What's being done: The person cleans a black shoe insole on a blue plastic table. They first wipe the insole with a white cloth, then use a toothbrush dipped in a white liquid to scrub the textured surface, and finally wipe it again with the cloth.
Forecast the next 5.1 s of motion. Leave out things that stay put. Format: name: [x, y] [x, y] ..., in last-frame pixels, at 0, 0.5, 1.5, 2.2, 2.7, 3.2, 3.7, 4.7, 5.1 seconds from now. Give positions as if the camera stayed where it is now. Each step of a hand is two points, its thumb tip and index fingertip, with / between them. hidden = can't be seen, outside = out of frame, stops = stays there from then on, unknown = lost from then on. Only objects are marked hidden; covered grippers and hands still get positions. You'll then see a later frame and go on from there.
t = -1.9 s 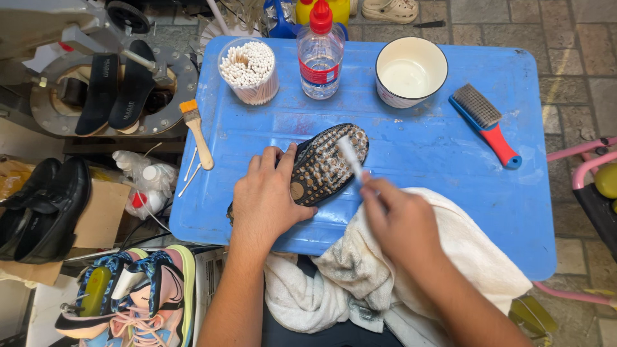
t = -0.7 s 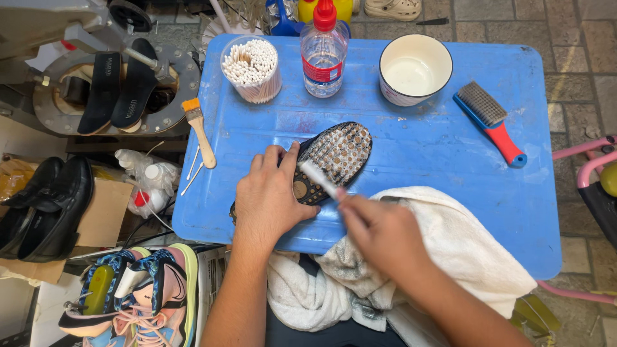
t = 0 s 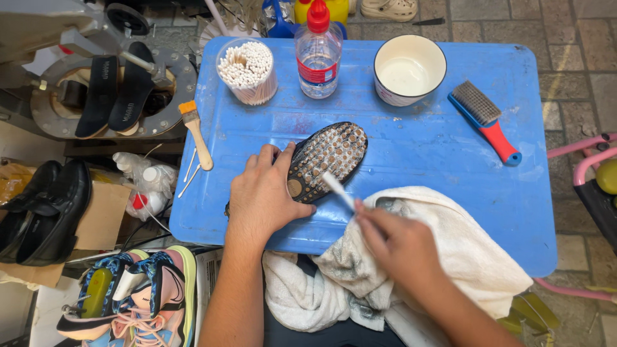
black loafer with brown studded sole: [298, 175] [298, 175] [298, 179] [300, 193] stops
white toothbrush: [361, 210] [372, 158] [422, 151] stops
stained white towel: [422, 256] [422, 256] [422, 256] [416, 245] [404, 228] [412, 249] [397, 222] [392, 231] [407, 248]
left hand: [309, 213]/[289, 143] [309, 212]/[289, 143] [311, 213]/[288, 140] [300, 226]/[298, 153] [305, 224]/[305, 152] stops
right hand: [361, 218]/[360, 205] [370, 166]/[370, 152] [421, 202]/[420, 181] [458, 185]/[480, 176] [341, 186]/[346, 149] [355, 250]/[332, 221] [331, 186]/[325, 152] [341, 207]/[338, 170] [335, 245]/[320, 211]

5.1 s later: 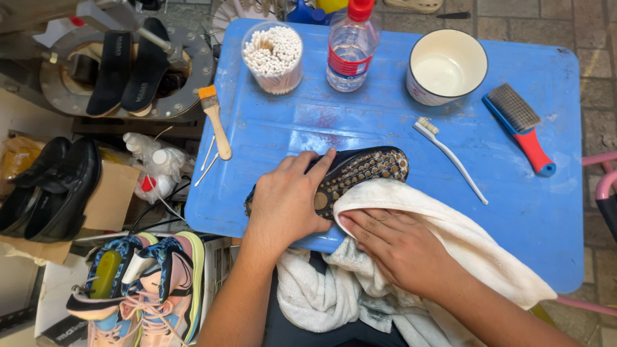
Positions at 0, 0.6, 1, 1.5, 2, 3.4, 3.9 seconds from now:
black loafer with brown studded sole: [326, 187] [324, 185] [325, 185] [327, 187] [323, 188] [314, 192] [316, 194]
stained white towel: [434, 255] [430, 254] [421, 241] [424, 241] [429, 258] [431, 255] [436, 267]
left hand: [325, 223]/[331, 147] [327, 222]/[328, 147] [330, 225]/[330, 147] [331, 225]/[331, 147] [328, 227]/[328, 148] [357, 222]/[368, 148] [361, 227]/[369, 149]
right hand: [356, 246]/[343, 210] [350, 228]/[339, 190] [380, 185]/[383, 147] [398, 187]/[402, 170] [414, 221]/[416, 198] [403, 177]/[406, 163] [405, 208]/[408, 194]

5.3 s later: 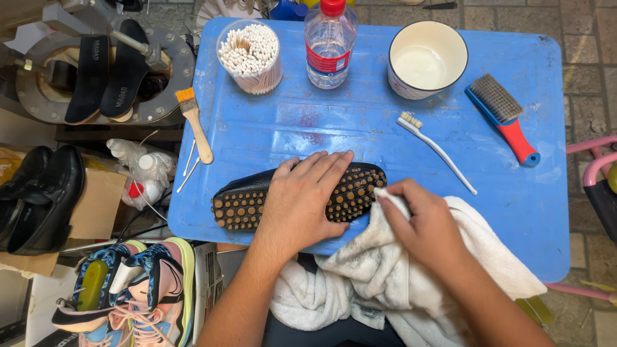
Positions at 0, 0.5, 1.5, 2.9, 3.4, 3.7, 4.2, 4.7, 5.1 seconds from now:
left hand: [344, 228]/[349, 150] [349, 226]/[350, 149] [347, 226]/[349, 146] [346, 216]/[337, 133] [347, 217]/[341, 138] [343, 214]/[339, 138] [345, 215]/[339, 138] [347, 216]/[340, 137] [347, 216]/[336, 133]
right hand: [383, 200]/[388, 190] [384, 185]/[376, 173] [369, 213]/[370, 198] [379, 181]/[380, 167] [386, 166]/[390, 156] [388, 195]/[387, 183] [384, 185]/[381, 171] [385, 173]/[384, 161] [377, 183]/[368, 167]

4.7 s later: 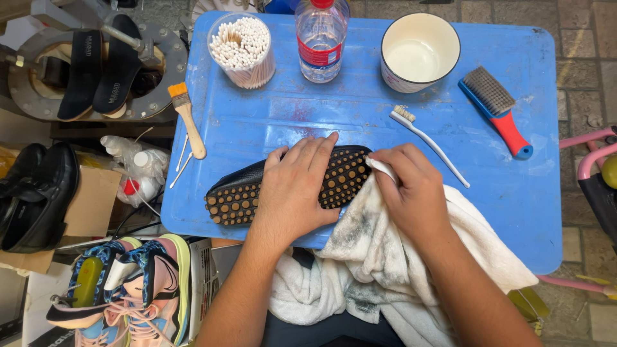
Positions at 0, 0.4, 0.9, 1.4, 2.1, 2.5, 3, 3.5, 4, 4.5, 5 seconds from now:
black loafer with brown studded sole: [291, 187] [290, 187] [289, 176] [292, 175] [294, 173] [295, 173] [298, 176] [298, 176] [289, 174] [302, 184] [305, 240]
stained white towel: [410, 248] [408, 248] [413, 255] [412, 257] [409, 257] [408, 255] [384, 246] [393, 250] [415, 264] [416, 277] [416, 277]
left hand: [340, 211]/[332, 132] [340, 211]/[328, 128] [337, 199]/[325, 121] [303, 208]/[292, 139] [306, 207]/[293, 140] [308, 209]/[294, 141] [308, 205]/[295, 145] [314, 212]/[296, 144] [312, 206]/[297, 125] [332, 208]/[241, 150] [295, 264]/[302, 186]
right hand: [378, 168]/[376, 155] [369, 178]/[360, 162] [357, 205]/[356, 188] [351, 195]/[355, 179] [356, 182]/[362, 171] [360, 180]/[365, 171] [314, 168]/[325, 166] [354, 166]/[364, 164] [349, 226]/[356, 209] [321, 257]/[324, 170] [346, 264]/[306, 206]

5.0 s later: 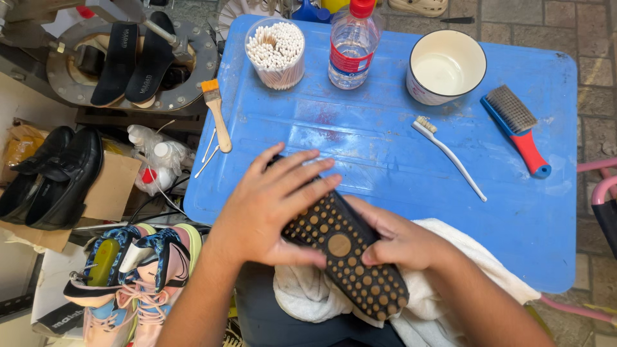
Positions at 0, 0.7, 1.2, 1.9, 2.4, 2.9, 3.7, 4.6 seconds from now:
black loafer with brown studded sole: [328, 234] [282, 164] [284, 154] [298, 171] [305, 172] [306, 173] [311, 168] [307, 165]
white toothbrush: [453, 156] [453, 156] [453, 156] [457, 154] [493, 99] [475, 71] [388, 149] [374, 146]
stained white towel: [439, 276] [424, 272] [425, 246] [424, 263] stops
left hand: [319, 255]/[333, 180] [280, 185]/[252, 136] [297, 180]/[250, 130] [306, 194]/[281, 142] [318, 202]/[290, 140] [323, 200]/[292, 141] [326, 198]/[294, 137] [324, 197]/[289, 137]
right hand: [367, 259]/[327, 203] [398, 245]/[399, 229] [387, 190]/[397, 163] [452, 166]/[463, 154] [498, 99]/[503, 101] [478, 80]/[469, 73] [388, 169]/[377, 145] [380, 164]/[369, 143]

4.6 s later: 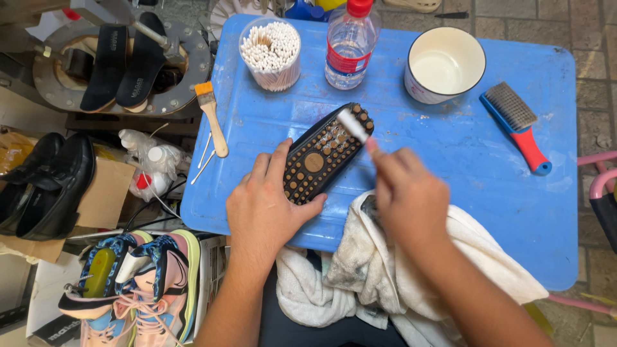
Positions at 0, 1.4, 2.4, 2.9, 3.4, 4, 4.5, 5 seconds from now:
white toothbrush: [374, 149] [376, 163] [381, 169] [387, 161] [410, 128] [406, 132] [351, 171] [367, 157]
right hand: [379, 166]/[368, 145] [378, 175]/[371, 158] [389, 179]/[378, 165] [386, 172]/[382, 167] [400, 141]/[389, 142] [398, 143]/[383, 140] [361, 175]/[350, 162] [366, 163]/[363, 157]

